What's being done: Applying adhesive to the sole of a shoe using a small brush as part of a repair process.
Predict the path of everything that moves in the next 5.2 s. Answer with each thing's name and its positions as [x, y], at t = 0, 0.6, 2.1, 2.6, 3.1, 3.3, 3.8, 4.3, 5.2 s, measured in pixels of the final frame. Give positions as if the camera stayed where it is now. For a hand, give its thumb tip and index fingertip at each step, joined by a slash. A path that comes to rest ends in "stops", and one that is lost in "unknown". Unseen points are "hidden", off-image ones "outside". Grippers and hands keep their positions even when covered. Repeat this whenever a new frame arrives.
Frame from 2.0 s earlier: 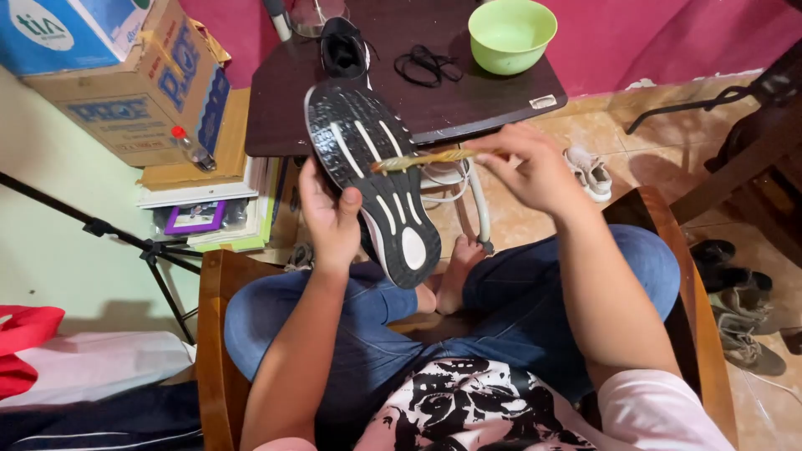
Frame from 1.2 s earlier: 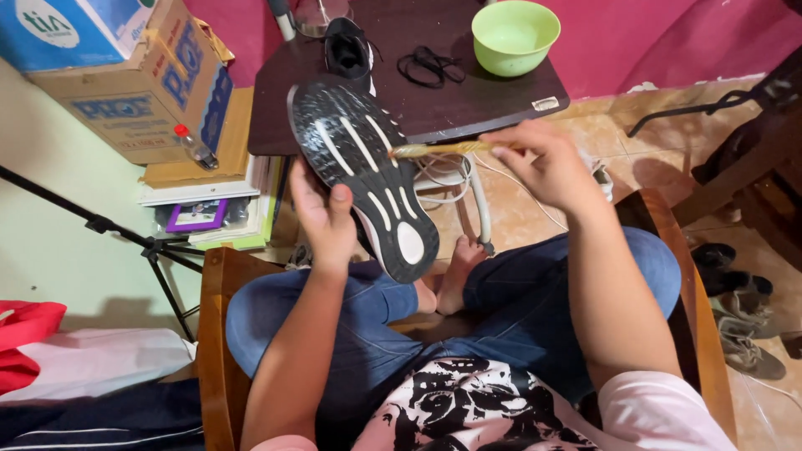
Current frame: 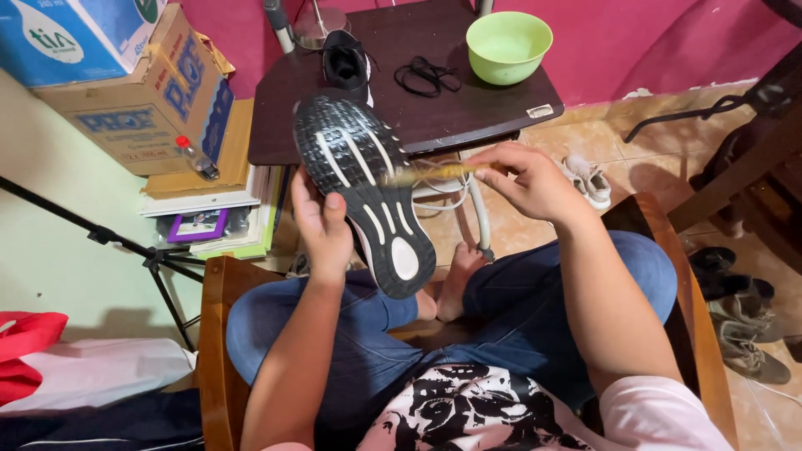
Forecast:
black sneaker with white-striped sole: [365, 190] [361, 190] [346, 169] [316, 210] [337, 202] [342, 207] [349, 199] [347, 200] [354, 207]
yellow toothbrush: [449, 172] [442, 190] [490, 62] [517, 45] [534, 44] [536, 46] [549, 38] [445, 174] [444, 170]
left hand: [339, 193]/[309, 157] [339, 200]/[304, 165] [384, 230]/[332, 193] [366, 251]/[315, 234] [379, 249]/[325, 225] [376, 256]/[332, 227] [379, 252]/[335, 219] [389, 253]/[324, 223] [390, 260]/[340, 225]
right hand: [472, 174]/[463, 165] [449, 195]/[448, 190] [510, 93]/[508, 96] [535, 50]/[526, 40] [542, 36]/[547, 47] [554, 45]/[551, 53] [575, 50]/[557, 26] [509, 152]/[494, 149] [508, 142]/[492, 140]

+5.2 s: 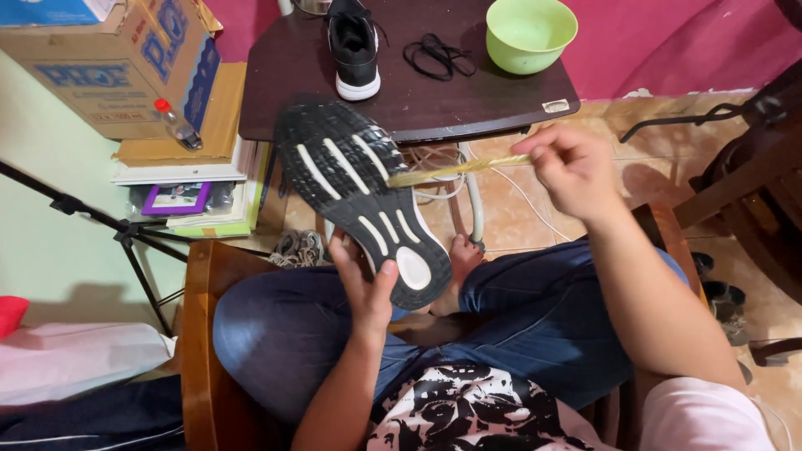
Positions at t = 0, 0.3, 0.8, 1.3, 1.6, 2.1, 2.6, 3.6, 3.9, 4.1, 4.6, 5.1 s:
black sneaker with white-striped sole: [360, 200] [361, 198] [385, 198] [411, 202] [417, 202] [416, 203] [411, 204] [404, 202] [413, 203] [417, 201] [399, 198] [412, 205]
yellow toothbrush: [461, 168] [463, 168] [452, 174] [435, 185] [447, 177] [444, 180] [454, 171] [444, 202] [439, 213] [464, 193] [479, 183] [451, 189]
left hand: [396, 261]/[343, 219] [390, 257]/[335, 215] [406, 259]/[355, 213] [415, 264]/[370, 216] [421, 263]/[376, 212] [413, 261]/[374, 211] [406, 258]/[374, 210] [407, 258]/[365, 213] [418, 262]/[370, 214] [417, 262]/[369, 211] [409, 260]/[361, 215] [416, 262]/[368, 216]
right hand: [535, 144]/[517, 140] [535, 150]/[520, 148] [520, 151]/[500, 151] [492, 160]/[479, 163] [511, 149]/[495, 154] [509, 150]/[490, 157] [518, 142]/[499, 146] [489, 197]/[482, 190] [478, 206]/[471, 198] [492, 183]/[481, 181] [503, 178]/[501, 185] [469, 184]/[467, 188]

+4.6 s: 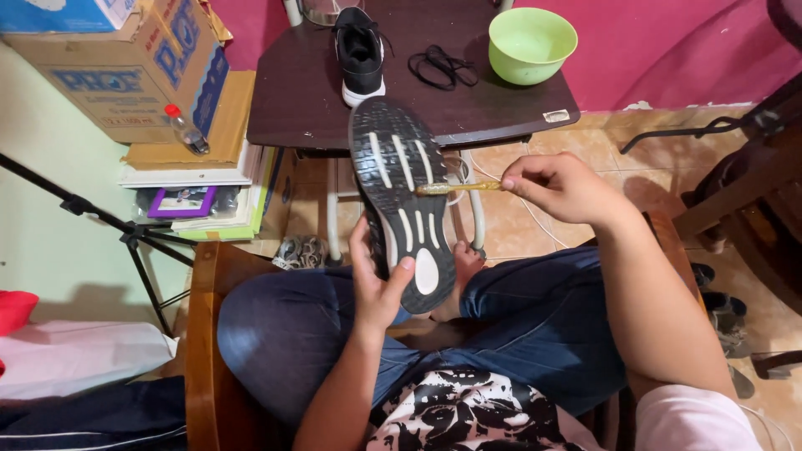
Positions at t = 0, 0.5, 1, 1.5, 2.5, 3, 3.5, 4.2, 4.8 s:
black sneaker with white-striped sole: [403, 200] [415, 207] [390, 200] [399, 202] [398, 201] [386, 199] [385, 199] [381, 200] [391, 205]
yellow toothbrush: [481, 187] [453, 192] [452, 199] [461, 193] [472, 188] [475, 180] [476, 192] stops
left hand: [412, 261]/[365, 217] [419, 263]/[373, 217] [396, 258]/[352, 221] [403, 257]/[359, 218] [406, 256]/[356, 217] [395, 255]/[348, 217] [395, 255]/[346, 219] [389, 254]/[349, 213] [393, 258]/[362, 215]
right hand: [504, 182]/[503, 188] [471, 187]/[470, 191] [473, 195]/[471, 203] [484, 187]/[480, 193] [497, 184]/[493, 190] [497, 177]/[493, 183] [500, 186]/[495, 192] [497, 183]/[493, 189] [492, 185]/[487, 192]

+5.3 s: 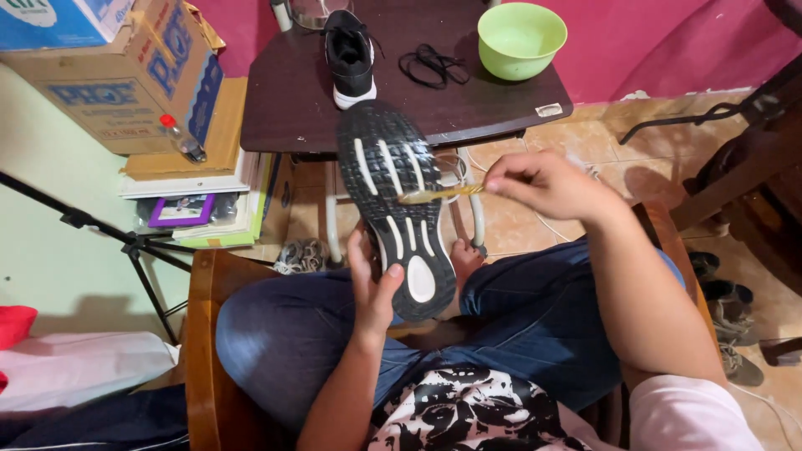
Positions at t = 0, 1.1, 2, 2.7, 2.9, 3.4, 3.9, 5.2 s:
yellow toothbrush: [464, 190] [455, 195] [455, 177] [450, 212] [451, 207] [448, 205] [448, 204] [446, 216]
left hand: [397, 265]/[359, 217] [412, 268]/[363, 218] [415, 267]/[366, 218] stops
right hand: [485, 183]/[484, 189] [475, 188]/[473, 192] [478, 175]/[477, 179] [470, 205]/[472, 208] [472, 201]/[472, 203] [471, 200]/[469, 201] [469, 199]/[467, 200] [465, 210]/[465, 211]

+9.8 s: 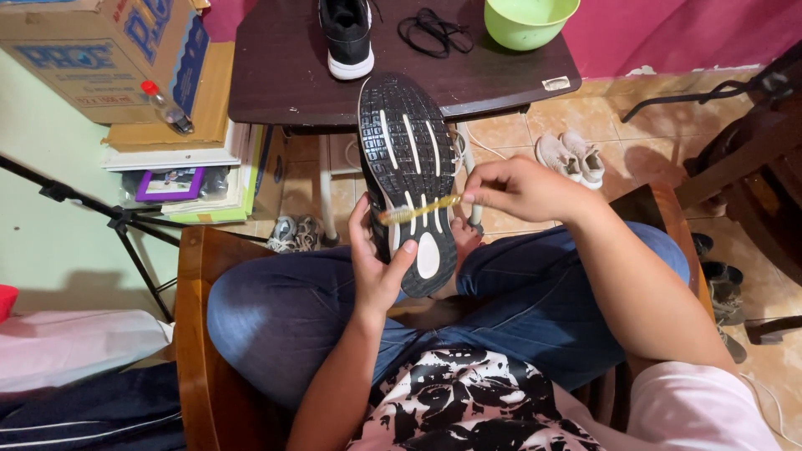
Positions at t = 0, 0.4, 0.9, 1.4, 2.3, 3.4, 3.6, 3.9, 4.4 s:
black sneaker with white-striped sole: [407, 183] [410, 184] [410, 183] [412, 185] [393, 181] [375, 181] [377, 182] [381, 181] [392, 182]
yellow toothbrush: [444, 202] [444, 203] [443, 206] [442, 209] [461, 203] [474, 186] [473, 177] [466, 189] [465, 179]
left hand: [413, 245]/[362, 197] [419, 245]/[366, 196] [418, 245]/[365, 196] [417, 246]/[365, 197] [397, 239]/[351, 198] [385, 235]/[345, 196] [388, 235]/[349, 196] [391, 236]/[348, 194] [403, 248]/[357, 196]
right hand: [461, 198]/[465, 201] [460, 197]/[465, 200] [460, 201]/[464, 202] [459, 204]/[464, 205] [476, 197]/[484, 202] [494, 178]/[500, 188] [494, 172]/[500, 181] [485, 186]/[491, 193] [486, 173]/[492, 180]

